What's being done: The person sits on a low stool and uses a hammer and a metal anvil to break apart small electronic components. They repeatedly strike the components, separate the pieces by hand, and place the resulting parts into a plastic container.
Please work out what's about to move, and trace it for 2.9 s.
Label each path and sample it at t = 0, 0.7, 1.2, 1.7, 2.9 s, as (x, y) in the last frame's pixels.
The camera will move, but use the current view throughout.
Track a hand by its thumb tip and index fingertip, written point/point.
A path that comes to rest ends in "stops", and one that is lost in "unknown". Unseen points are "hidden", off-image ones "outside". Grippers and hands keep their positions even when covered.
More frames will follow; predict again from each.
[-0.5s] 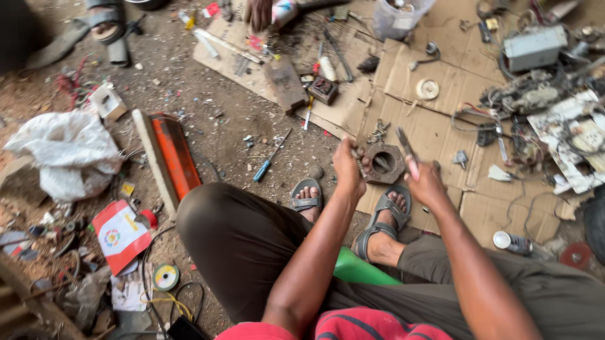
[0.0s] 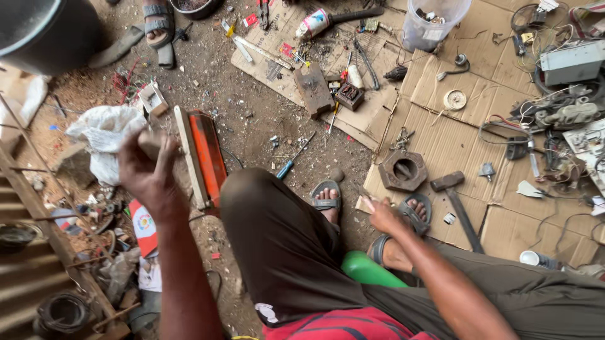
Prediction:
hammer with dark handle: (457, 204) (457, 204) (453, 201) (430, 152) (333, 58)
left hand: (178, 149)/(166, 143) (255, 207)/(251, 204) (265, 204)/(265, 203) (339, 164)/(354, 173) (320, 78)/(320, 61)
right hand: (372, 216)/(372, 204) (500, 190)/(507, 181) (450, 216)/(462, 213) (418, 171)/(424, 159) (527, 204)/(531, 197)

